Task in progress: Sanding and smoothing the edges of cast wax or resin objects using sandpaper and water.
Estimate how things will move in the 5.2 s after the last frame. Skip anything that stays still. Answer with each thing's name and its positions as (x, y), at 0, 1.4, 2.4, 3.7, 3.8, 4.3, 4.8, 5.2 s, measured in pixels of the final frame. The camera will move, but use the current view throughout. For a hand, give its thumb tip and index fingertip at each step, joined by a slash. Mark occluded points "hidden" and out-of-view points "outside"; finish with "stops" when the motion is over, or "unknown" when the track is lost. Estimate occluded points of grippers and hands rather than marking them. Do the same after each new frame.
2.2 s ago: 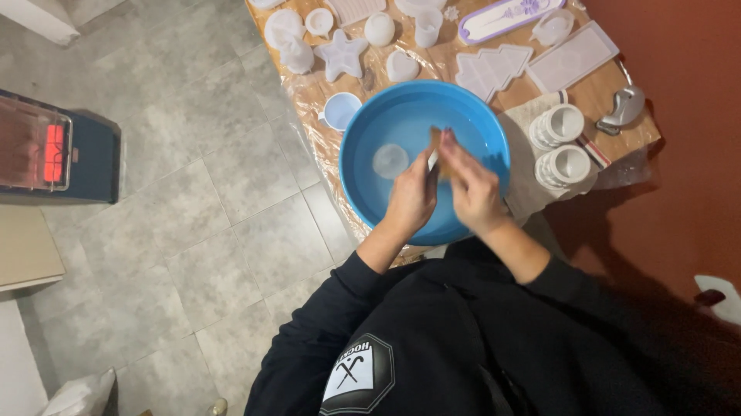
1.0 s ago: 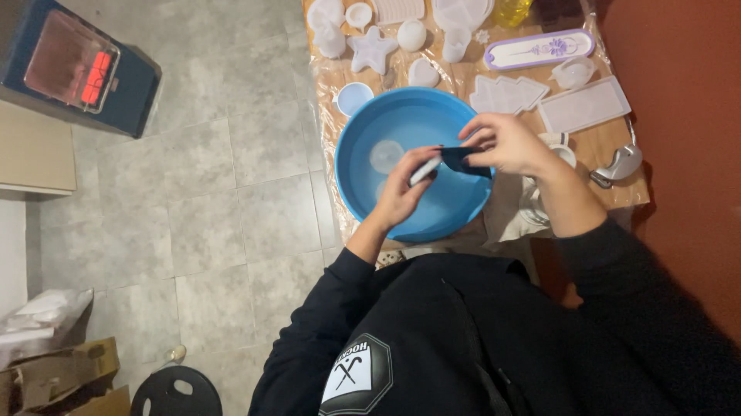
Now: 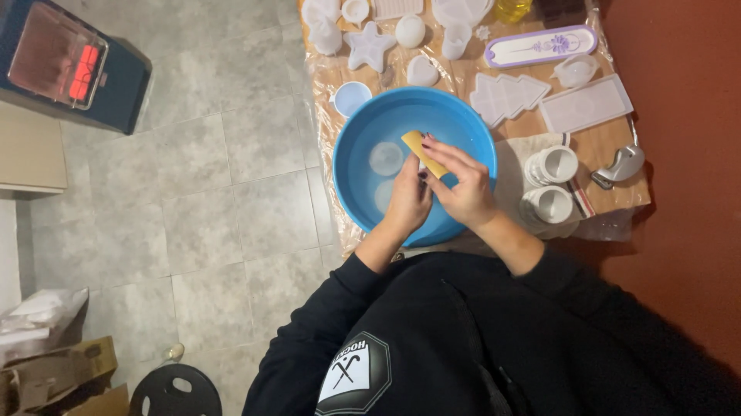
flat white cast piece: (421, 168) (430, 167) (435, 170) (445, 175) stops
black and tan sandpaper sheet: (424, 154) (429, 146) (433, 151) (451, 160) (450, 167) (449, 158) stops
left hand: (429, 176)/(425, 139) (428, 182)/(429, 148) (433, 185)/(427, 151) (444, 196)/(431, 156) (442, 190)/(430, 154) (446, 196)/(431, 156) stops
right hand: (428, 166)/(427, 146) (445, 154)/(435, 139) (447, 160)/(440, 147) (452, 153)/(462, 167) (453, 160)/(451, 158) stops

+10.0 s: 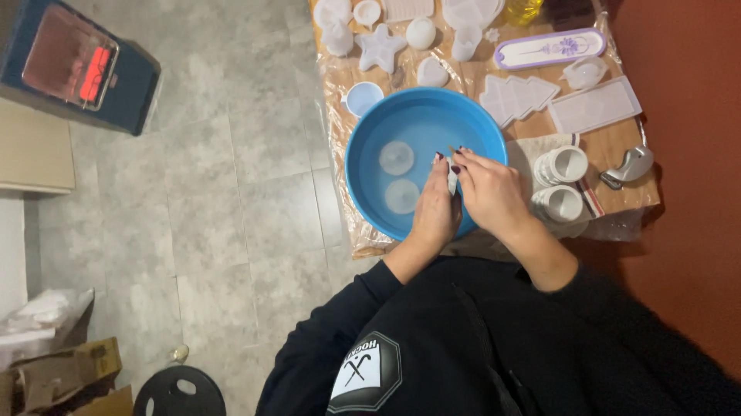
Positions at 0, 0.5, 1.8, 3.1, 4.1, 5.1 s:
black and tan sandpaper sheet: (455, 156) (452, 153) (453, 155) (454, 160) (456, 174) (449, 155)

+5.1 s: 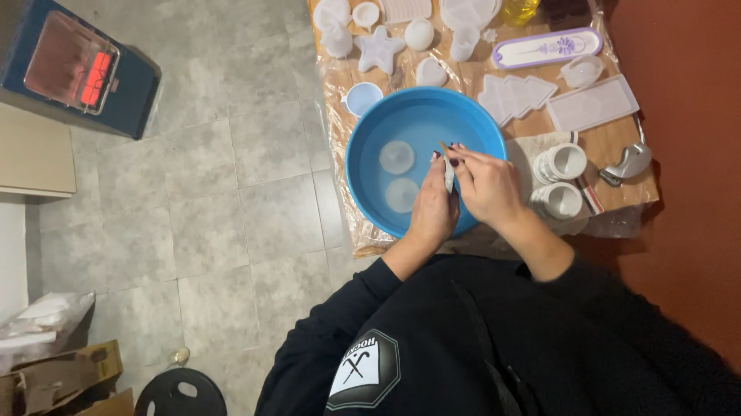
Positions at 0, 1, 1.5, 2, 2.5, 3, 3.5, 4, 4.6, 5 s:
flat white cast piece: (448, 174) (446, 169) (438, 165) (420, 169) (414, 170) (418, 166) (423, 166) stops
black and tan sandpaper sheet: (448, 153) (455, 168) (462, 161) (436, 164) (427, 164) (431, 155) (433, 150) stops
left hand: (448, 190)/(439, 153) (449, 185)/(440, 153) (439, 180)/(438, 147) (421, 185)/(430, 154) (421, 180)/(428, 157) (422, 179)/(429, 159) (425, 179)/(432, 154) stops
right hand: (461, 168)/(451, 153) (461, 177)/(453, 160) (475, 147)/(463, 140) (432, 185)/(440, 145) (443, 178)/(430, 153) (437, 173)/(427, 148) (442, 167)/(434, 142) (444, 166)/(434, 141) (443, 166)/(433, 142) (442, 171)/(432, 151)

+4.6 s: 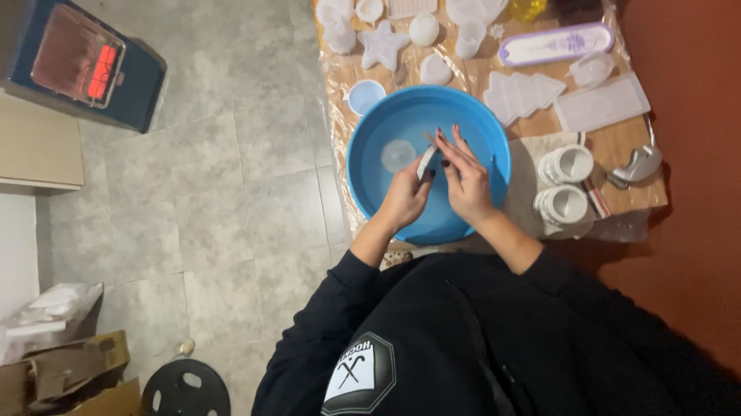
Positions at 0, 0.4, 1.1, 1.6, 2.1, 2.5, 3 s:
flat white cast piece: (426, 162) (427, 164) (432, 161) (437, 173) (435, 176) (428, 186) (432, 181)
black and tan sandpaper sheet: (435, 147) (433, 143) (438, 143) (490, 142) (466, 166) (444, 176) (447, 171)
left hand: (430, 175)/(437, 148) (433, 175)/(439, 153) (434, 174)/(440, 154) (437, 185)/(444, 150) (435, 191)/(437, 155) stops
right hand: (445, 163)/(435, 138) (444, 168)/(433, 148) (451, 167)/(436, 144) (509, 142)/(509, 116) (461, 169)/(451, 147) (450, 181)/(443, 156) (454, 183)/(444, 159)

